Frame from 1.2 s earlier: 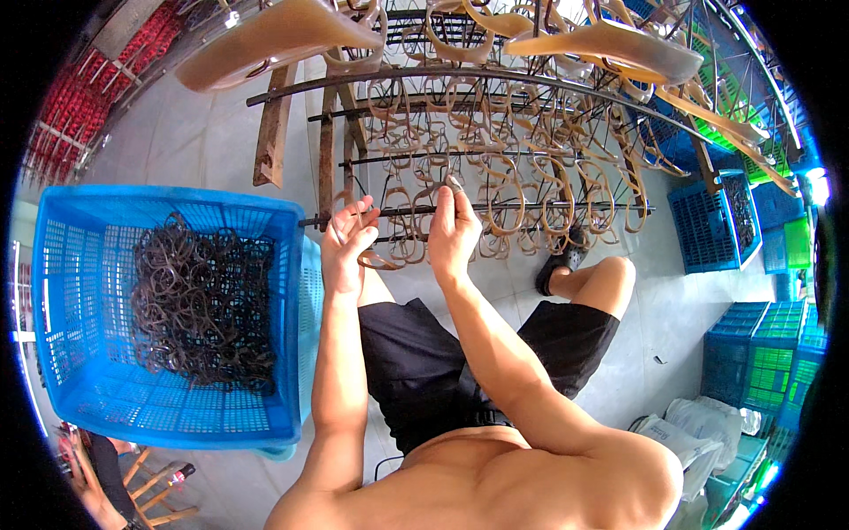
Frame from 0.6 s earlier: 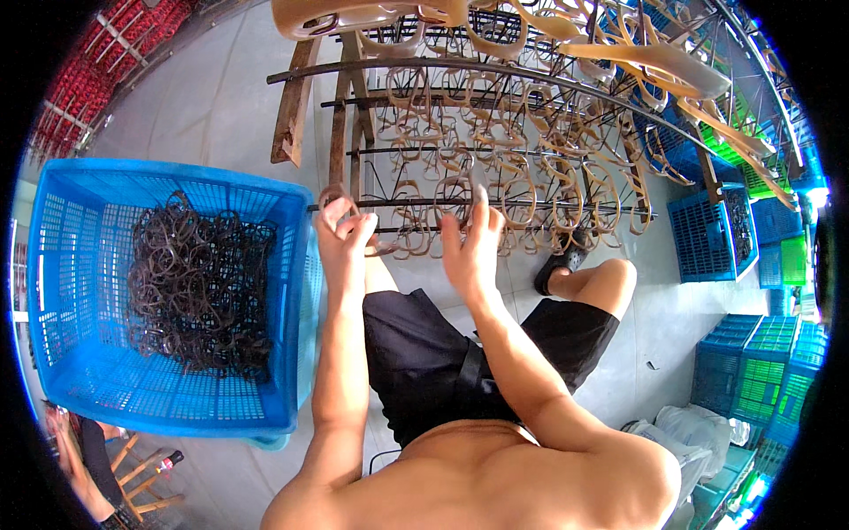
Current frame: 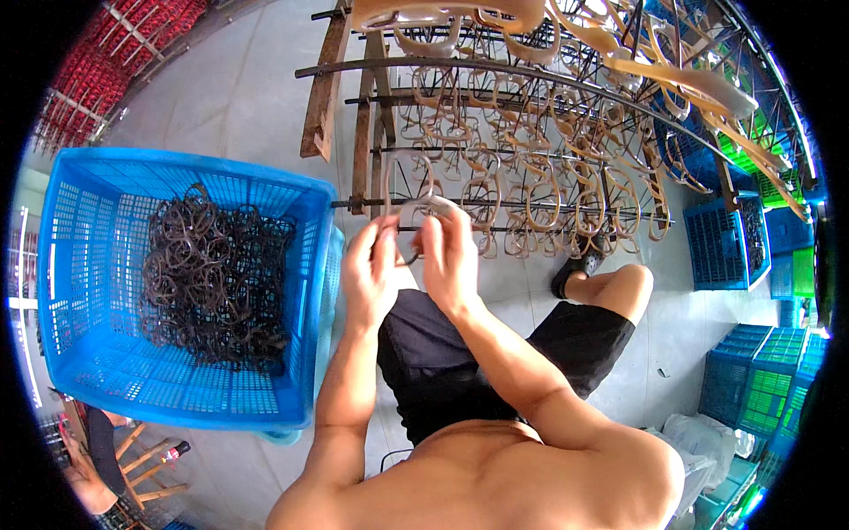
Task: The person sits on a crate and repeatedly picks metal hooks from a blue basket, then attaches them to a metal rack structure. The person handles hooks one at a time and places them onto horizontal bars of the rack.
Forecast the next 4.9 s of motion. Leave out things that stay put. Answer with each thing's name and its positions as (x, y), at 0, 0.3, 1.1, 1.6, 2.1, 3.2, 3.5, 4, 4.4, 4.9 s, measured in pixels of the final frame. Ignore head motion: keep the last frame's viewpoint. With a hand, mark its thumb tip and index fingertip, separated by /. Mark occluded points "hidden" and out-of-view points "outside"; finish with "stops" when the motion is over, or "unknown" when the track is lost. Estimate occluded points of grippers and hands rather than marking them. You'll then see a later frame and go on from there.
brown eyeglass frame: (409, 231) (403, 280) (417, 198) (418, 198) (414, 195) (403, 201) (403, 201) (417, 216) (423, 214) hidden
black metal rod with hooks and eyeglass frames: (507, 204) (507, 204) (507, 204) (507, 204) (507, 204) (507, 204) (507, 204) (507, 204) (507, 204) (531, 195)
left hand: (390, 232)/(390, 221) (380, 259)/(388, 248) (398, 189)/(403, 185) (396, 192)/(401, 188) (397, 191)/(405, 187) (389, 195)/(401, 194) (387, 191)/(397, 198) (402, 191)/(396, 197) (399, 188)/(407, 190) (358, 201)/(356, 181)
right hand: (424, 223)/(431, 207) (431, 263)/(427, 246) (434, 189)/(430, 188) (433, 187)/(427, 186) (427, 185)/(418, 187) (414, 192)/(413, 181) (416, 191)/(413, 181) (423, 207)/(425, 201) (419, 238)/(422, 212) (675, 237)/(676, 232)

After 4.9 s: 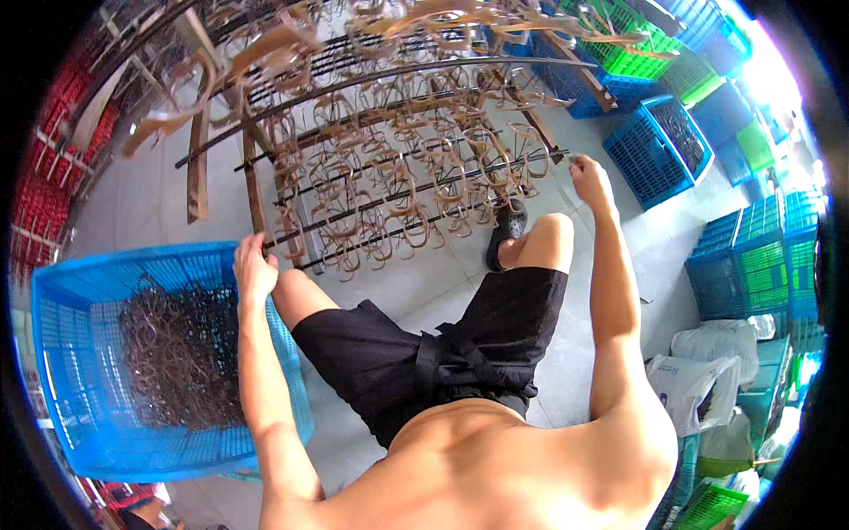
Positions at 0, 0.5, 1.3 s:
black metal rod with hooks and eyeglass frames: (418, 189) (395, 79) (418, 108)
left hand: (268, 249)/(263, 233) (200, 174)/(186, 158) (203, 191)/(196, 183)
right hand: (573, 169)/(575, 163) (568, 79)/(566, 62) (585, 104)/(585, 97)

